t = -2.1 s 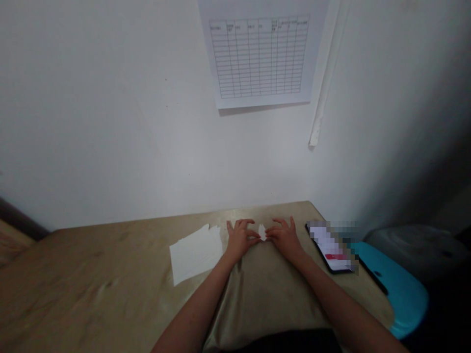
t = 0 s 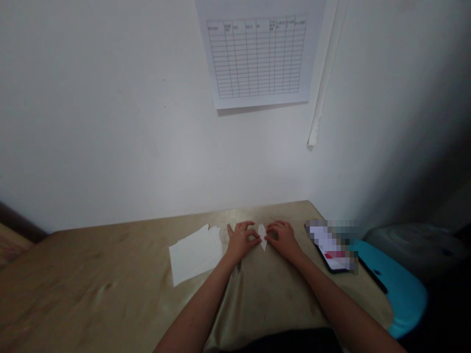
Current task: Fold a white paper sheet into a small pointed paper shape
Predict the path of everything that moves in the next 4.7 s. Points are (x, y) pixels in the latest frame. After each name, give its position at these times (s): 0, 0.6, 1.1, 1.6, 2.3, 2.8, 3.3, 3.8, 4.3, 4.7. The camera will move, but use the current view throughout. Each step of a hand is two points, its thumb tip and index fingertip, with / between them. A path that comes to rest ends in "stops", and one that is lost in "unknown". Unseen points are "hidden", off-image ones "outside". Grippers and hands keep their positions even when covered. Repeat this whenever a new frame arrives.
left hand: (259, 240)/(258, 239) (259, 240)/(260, 229) (260, 238)/(262, 227) (259, 237)/(261, 230) (262, 241)/(260, 235) (262, 240)/(260, 230) (261, 240)/(259, 233) (259, 239)/(259, 238) stops

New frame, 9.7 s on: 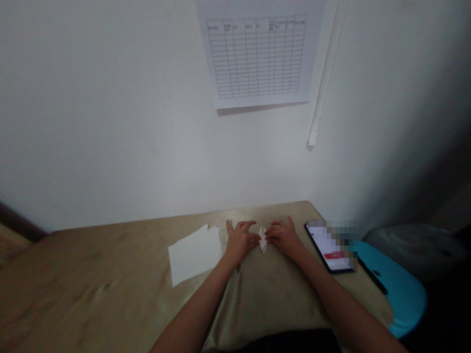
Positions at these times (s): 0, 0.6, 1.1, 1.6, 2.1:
left hand: (258, 243)/(261, 240) (257, 242)/(260, 240) (259, 245)/(259, 241) (262, 247)/(259, 234) (262, 248)/(259, 230)
right hand: (269, 237)/(264, 239) (269, 237)/(265, 238) (267, 238)/(266, 239) (267, 239)/(266, 231) (266, 241)/(264, 229)

